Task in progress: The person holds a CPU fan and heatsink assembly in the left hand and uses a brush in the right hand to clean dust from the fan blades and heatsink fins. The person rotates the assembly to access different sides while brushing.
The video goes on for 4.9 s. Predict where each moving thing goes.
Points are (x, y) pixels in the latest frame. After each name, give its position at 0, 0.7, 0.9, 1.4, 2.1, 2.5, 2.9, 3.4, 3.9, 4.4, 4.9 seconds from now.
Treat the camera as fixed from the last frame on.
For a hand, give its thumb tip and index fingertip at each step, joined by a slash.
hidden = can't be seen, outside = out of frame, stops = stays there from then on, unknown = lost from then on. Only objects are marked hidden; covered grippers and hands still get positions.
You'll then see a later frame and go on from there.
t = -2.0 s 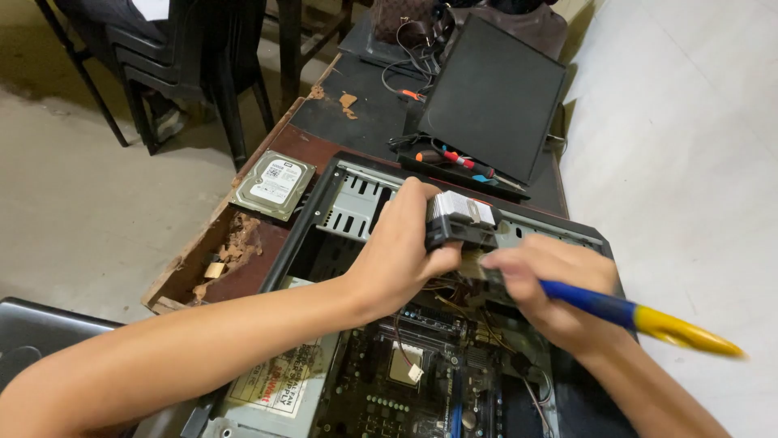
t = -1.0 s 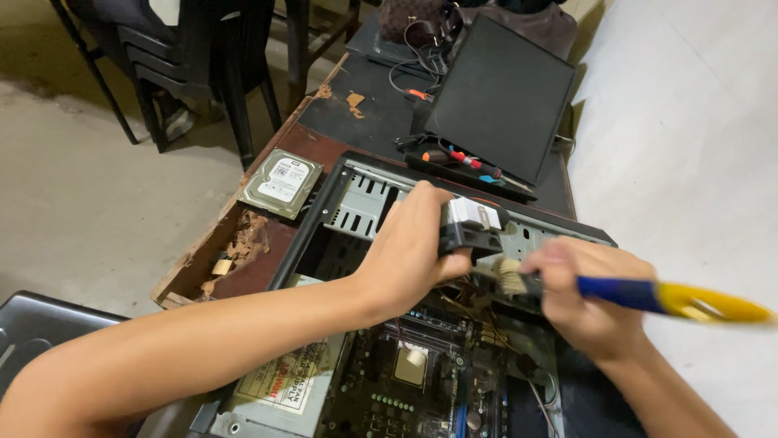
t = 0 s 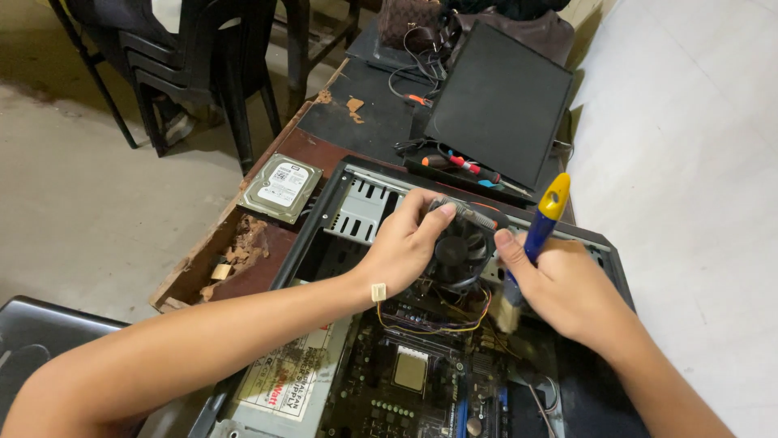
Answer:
CPU fan and heatsink assembly: (462, 243) (483, 230) (486, 233) (468, 208) (462, 208) (471, 214) (461, 201) (467, 210) (443, 207) (459, 203) (464, 210)
brush with blue and yellow handle: (532, 247) (562, 241) (561, 241) (626, 294) (588, 282) (621, 286) (640, 287) (637, 292) (609, 298) (626, 299) (632, 323)
left hand: (447, 206)/(447, 209) (477, 255)/(465, 206) (452, 256)/(466, 215) (447, 236)/(447, 192) (460, 230)/(442, 194) (463, 241)/(450, 204) (463, 227)/(439, 191) (472, 234)/(453, 190) (463, 224)/(440, 186) (459, 232)/(444, 189) (462, 239)/(452, 193)
right hand: (506, 230)/(508, 274) (518, 247)/(494, 198) (518, 250)/(498, 181) (587, 272)/(540, 247) (516, 254)/(491, 244) (545, 251)/(509, 246) (583, 236)/(535, 249) (561, 250)/(529, 253) (539, 247)/(509, 240) (541, 253)/(531, 245) (584, 288)/(563, 292)

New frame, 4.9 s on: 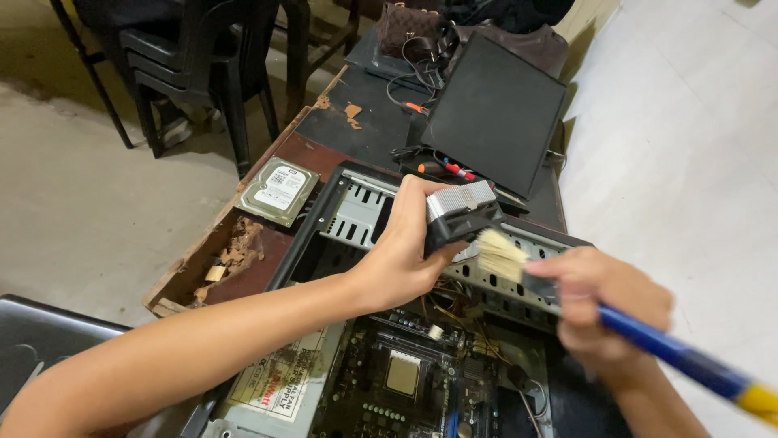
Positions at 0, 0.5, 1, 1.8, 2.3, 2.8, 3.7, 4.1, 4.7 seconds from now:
CPU fan and heatsink assembly: (463, 214) (466, 219) (463, 218) (470, 222) (461, 211) (462, 211) (465, 215) (465, 212) (446, 198)
brush with blue and yellow handle: (626, 326) (580, 309) (589, 288) (606, 289) (624, 294) (629, 286) (627, 286) (626, 291) (552, 278)
left hand: (460, 243)/(451, 197) (457, 248)/(452, 206) (446, 249)/(447, 208) (455, 247)/(458, 206) (456, 235)/(450, 194) (459, 236)/(450, 195) (458, 239)/(453, 200) (453, 234)/(454, 197) (436, 216)/(438, 190)
right hand: (581, 291)/(560, 296) (510, 262)/(492, 256) (511, 253)/(491, 254) (524, 254)/(498, 255) (551, 241)/(521, 251) (559, 234)/(524, 248) (545, 238)/(520, 258) (548, 236)/(520, 246) (491, 246)/(484, 234)

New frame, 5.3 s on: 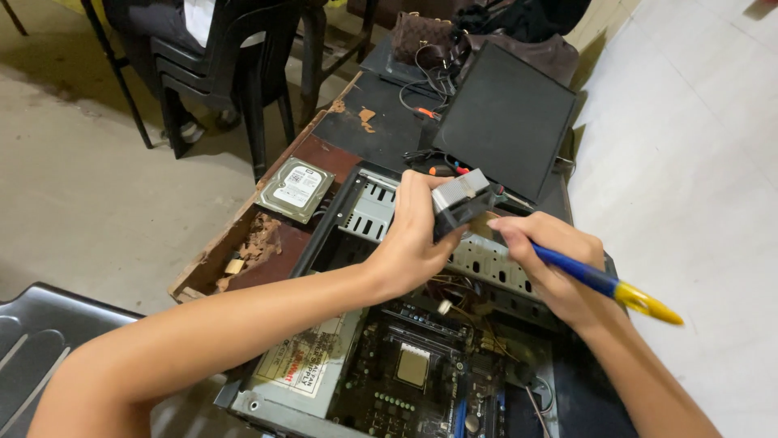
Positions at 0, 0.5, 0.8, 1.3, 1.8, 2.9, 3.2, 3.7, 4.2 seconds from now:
CPU fan and heatsink assembly: (462, 201) (465, 200) (465, 201) (467, 203) (459, 196) (464, 199) (450, 185) (455, 195) (455, 198)
brush with blue and yellow handle: (569, 265) (603, 285) (580, 285) (569, 280) (635, 233) (615, 270) (610, 249) (578, 286) (566, 273)
left hand: (456, 222)/(452, 192) (440, 233)/(454, 188) (447, 223)/(456, 189) (453, 225)/(458, 188) (461, 220)/(439, 188) (454, 214)/(453, 186) (448, 205)/(435, 182) (451, 216)/(447, 189) (450, 216)/(444, 187)
right hand: (506, 225)/(491, 232) (546, 230)/(523, 230) (526, 228)/(513, 235) (514, 227)/(505, 230) (569, 212)/(559, 196) (535, 226)/(531, 232) (542, 213)/(537, 215) (504, 251)/(507, 244) (510, 237)/(518, 228)

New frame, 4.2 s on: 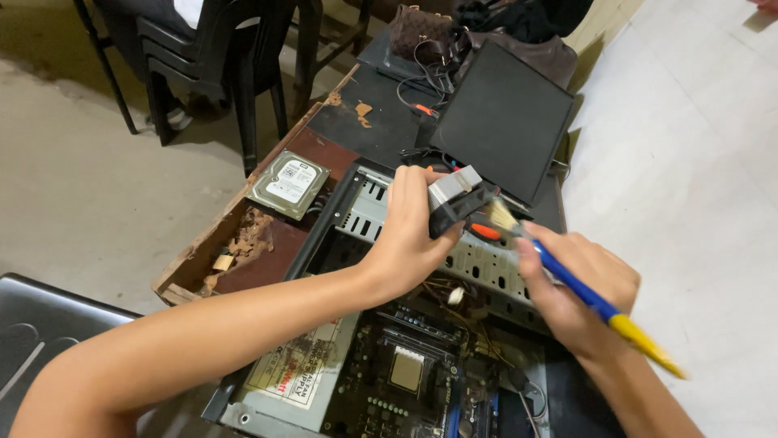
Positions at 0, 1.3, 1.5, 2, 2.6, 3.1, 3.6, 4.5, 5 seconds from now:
CPU fan and heatsink assembly: (458, 200) (458, 204) (463, 203) (461, 209) (460, 207) (470, 221) stops
brush with blue and yellow handle: (571, 281) (552, 285) (568, 304) (553, 278) (573, 293) (593, 275) (598, 296) (588, 284) (641, 301)
left hand: (452, 218)/(448, 188) (452, 225)/(448, 190) (453, 226)/(451, 193) (455, 230)/(451, 196) (455, 236)/(447, 201) (464, 248)/(442, 222) (461, 251)/(452, 217) (469, 258)/(452, 225) (472, 255)/(457, 218)
right hand: (515, 242)/(523, 233) (500, 250)/(506, 240) (503, 248)/(508, 237) (503, 250)/(506, 248) (512, 260)/(511, 238) (529, 252)/(531, 265) (524, 256)/(519, 252) (527, 261)/(526, 269) (560, 252)/(555, 262)

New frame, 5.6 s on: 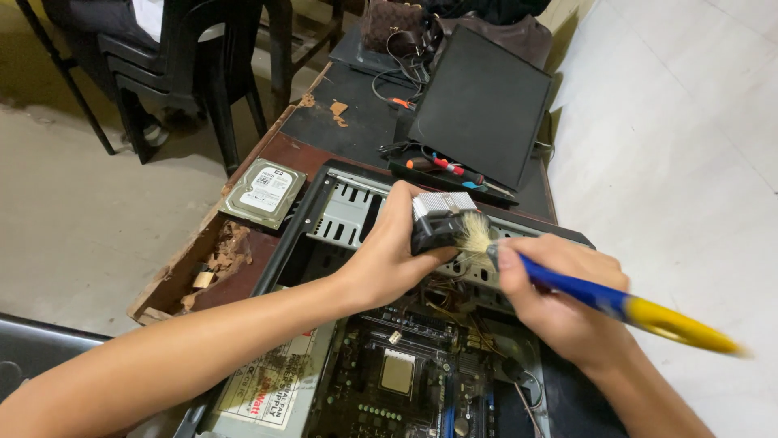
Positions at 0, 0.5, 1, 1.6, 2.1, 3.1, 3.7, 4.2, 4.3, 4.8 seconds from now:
CPU fan and heatsink assembly: (445, 221) (441, 220) (451, 227) (444, 216) (441, 214) (432, 198) (428, 203) stops
brush with blue and yellow handle: (581, 290) (556, 289) (564, 278) (573, 265) (565, 267) (570, 259) (518, 257) (549, 269) (530, 278) (542, 263)
left hand: (448, 249)/(428, 215) (436, 251)/(423, 213) (436, 246)/(443, 215) (434, 238)/(432, 205) (419, 234)/(431, 201) (426, 223)/(420, 188) (424, 221)/(418, 188) (424, 220)/(416, 185) (426, 223)/(419, 184) (430, 230)/(419, 197)
right hand: (502, 251)/(500, 251) (491, 263)/(486, 255) (490, 251)/(485, 243) (503, 254)/(502, 259) (498, 237)/(497, 243) (504, 238)/(498, 231) (474, 235)/(469, 232) (487, 240)/(483, 231) (471, 253)/(458, 239) (481, 251)/(474, 248)

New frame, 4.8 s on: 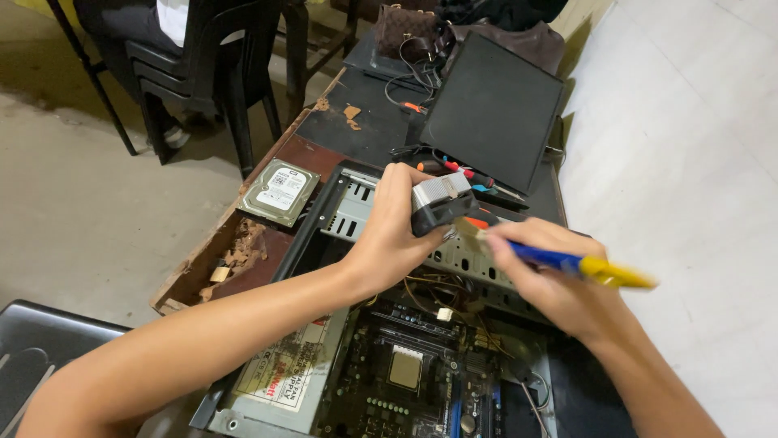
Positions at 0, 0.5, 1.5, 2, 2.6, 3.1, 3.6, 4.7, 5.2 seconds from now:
CPU fan and heatsink assembly: (442, 202) (442, 201) (443, 203) (444, 198) (439, 198) (430, 186) (432, 183) (428, 199) (432, 199)
brush with blue and yellow handle: (550, 258) (593, 273) (548, 258) (533, 248) (542, 273) (570, 275) (557, 291) (539, 283) (537, 297)
left hand: (441, 226)/(431, 194) (439, 221)/(430, 187) (437, 221)/(434, 188) (431, 217)/(435, 184) (432, 216)/(429, 180) (437, 208)/(413, 176) (447, 202)/(417, 178) (426, 160)/(414, 182) (430, 170)/(421, 185)
right hand: (490, 246)/(484, 243) (509, 239)/(509, 235) (492, 245)/(485, 243) (488, 237)/(483, 230) (482, 244)/(471, 232) (499, 234)/(494, 234) (500, 241)/(492, 228) (477, 241)/(478, 249) (492, 249)/(486, 239)

